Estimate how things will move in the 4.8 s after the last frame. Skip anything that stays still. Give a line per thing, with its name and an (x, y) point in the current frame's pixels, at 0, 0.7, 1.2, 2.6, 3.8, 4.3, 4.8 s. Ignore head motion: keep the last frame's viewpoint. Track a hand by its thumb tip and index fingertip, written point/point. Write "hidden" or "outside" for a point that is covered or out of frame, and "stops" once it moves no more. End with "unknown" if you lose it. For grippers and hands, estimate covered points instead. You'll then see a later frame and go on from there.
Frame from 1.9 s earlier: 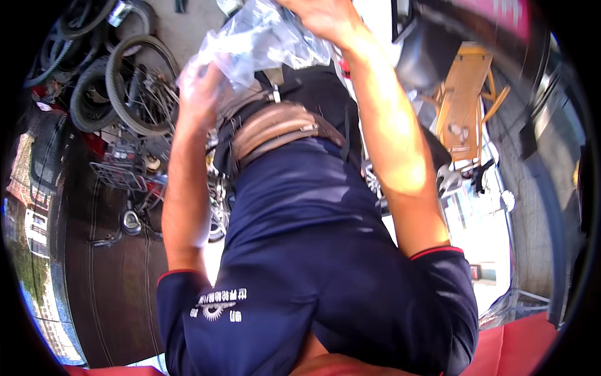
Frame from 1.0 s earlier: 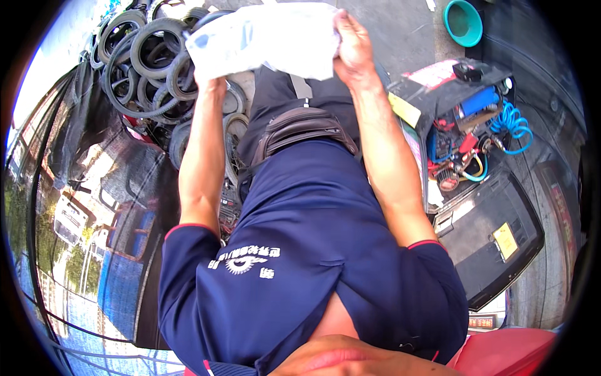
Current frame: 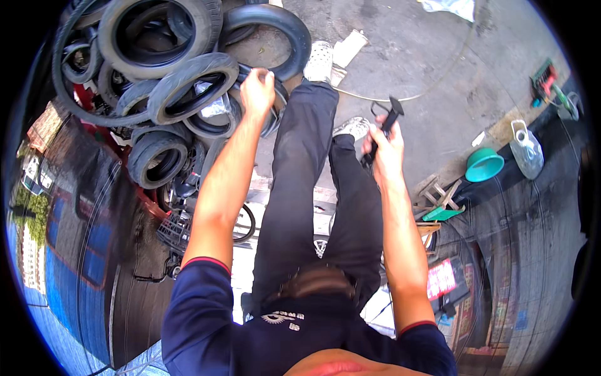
black kickstand with wire loop: (383, 130) (362, 133) (418, 371) (489, 316) (499, 309) (500, 303) (484, 300)
left hand: (271, 74)/(265, 73) (286, 68)/(290, 68) (445, 370)/(433, 364) (503, 310)/(499, 313) (514, 302)/(510, 301) (492, 304)/(492, 298) (460, 284)/(470, 275)
right hand: (372, 127)/(377, 120) (352, 147)/(361, 118) (388, 374)/(415, 364) (452, 288)/(453, 284) (442, 272)/(446, 265) (437, 280)/(441, 275) (438, 277)/(443, 274)

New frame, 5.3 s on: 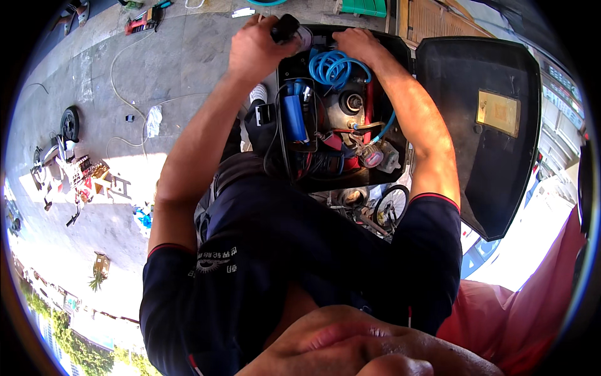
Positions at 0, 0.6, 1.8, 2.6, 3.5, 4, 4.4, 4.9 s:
black kickstand with wire loop: (285, 29) (286, 25) (68, 117) (22, 147) hidden hidden hidden hidden
wrench set in black holder: hidden (369, 26) (56, 108) hidden hidden hidden hidden hidden
left hand: (296, 42)/(279, 24) (294, 41)/(282, 27) (47, 117)/(69, 80) unknown
right hand: (335, 46)/(337, 40) (391, 47)/(393, 45) (77, 97)/(86, 104) unknown

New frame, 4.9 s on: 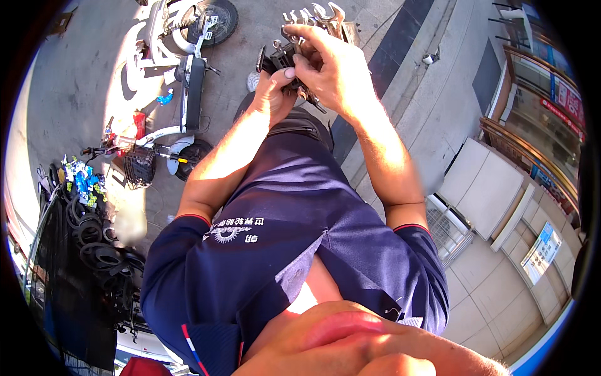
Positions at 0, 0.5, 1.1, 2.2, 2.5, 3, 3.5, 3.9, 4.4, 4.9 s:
black kickstand with wire loop: (277, 73) outside (225, 54) (248, 58) (235, 58) (221, 56) (222, 58) (218, 62) stops
wrench set in black holder: (315, 42) (253, 7) (261, 48) (251, 51) stops
left hand: (291, 71)/(302, 52) (254, 18)/(252, 7) (249, 58)/(249, 55) (248, 70)/(248, 69) (254, 74)/(253, 74) (223, 72)/(221, 72) (223, 70)/(224, 71) (218, 78)/(215, 82) (229, 72)/(216, 80) (235, 77)/(228, 82)
right hand: (296, 57)/(291, 30) outside (249, 44)/(248, 45) (255, 67)/(250, 64) (240, 60)/(233, 62) (220, 63)/(225, 65) (217, 65)/(221, 68) (211, 67)/(214, 70) (208, 70)/(210, 73) (208, 69)/(209, 71)

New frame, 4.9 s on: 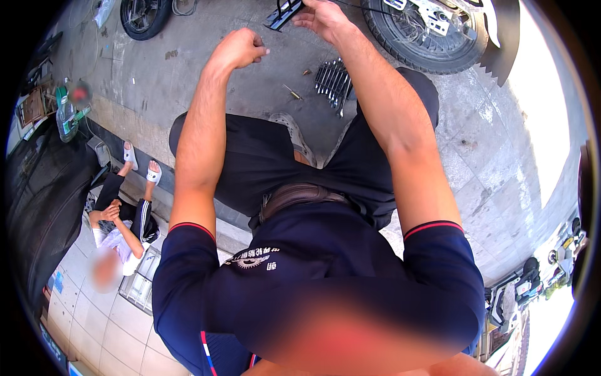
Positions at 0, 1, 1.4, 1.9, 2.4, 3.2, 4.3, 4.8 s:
black kickstand with wire loop: (286, 14) (260, 86) (247, 80) stops
left hand: (267, 52)/(262, 38) outside (296, 10)/(284, 11) (304, 4)/(302, 14) outside/(302, 5) outside/(295, 4) outside outside
right hand: outside (271, 79)/(279, 81) (322, 73)/(329, 72) (353, 83)/(363, 81) (359, 77)/(368, 79) (356, 81)/(364, 78) (344, 69)/(349, 56) (346, 67)/(352, 61)

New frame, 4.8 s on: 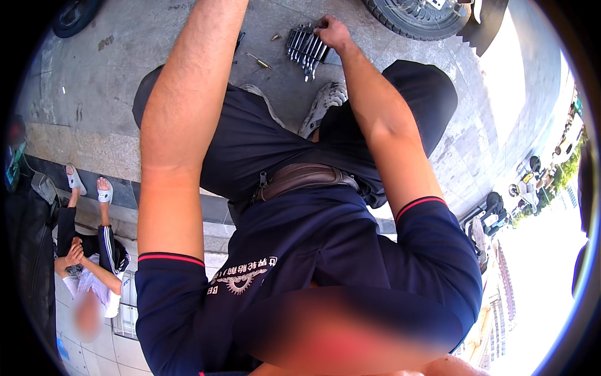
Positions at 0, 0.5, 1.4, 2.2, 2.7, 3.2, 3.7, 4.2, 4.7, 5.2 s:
large silver wrench: hidden (322, 39) (323, 43) outside outside outside outside outside outside outside
right hand: (313, 30)/(319, 24) (315, 27)/(320, 22) (325, 38)/(322, 33) (378, 3)/outside outside outside outside outside outside outside

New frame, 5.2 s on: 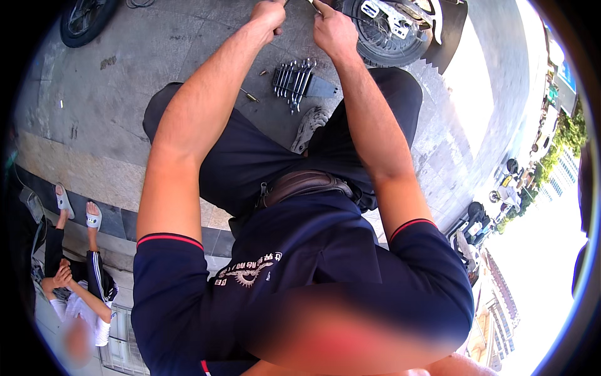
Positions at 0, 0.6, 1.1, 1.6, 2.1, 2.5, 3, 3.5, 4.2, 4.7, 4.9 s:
large silver wrench: (314, 4) (327, 9) (337, 12) (303, 8) hidden hidden hidden hidden hidden hidden hidden
left hand: outside/(282, 10) outside/(284, 9) outside/(283, 8) outside outside outside/(283, 3) outside outside/(276, 3) outside outside outside
right hand: (319, 13)/outside (297, 9)/outside (337, 12)/(336, 3) (307, 17)/(311, 3) (301, 9)/(303, 3) (312, 5)/outside (325, 7)/(326, 2) (302, 14)/(303, 8) (289, 2)/(289, 5) (297, 3)/(297, 5) (301, 5)/(303, 9)

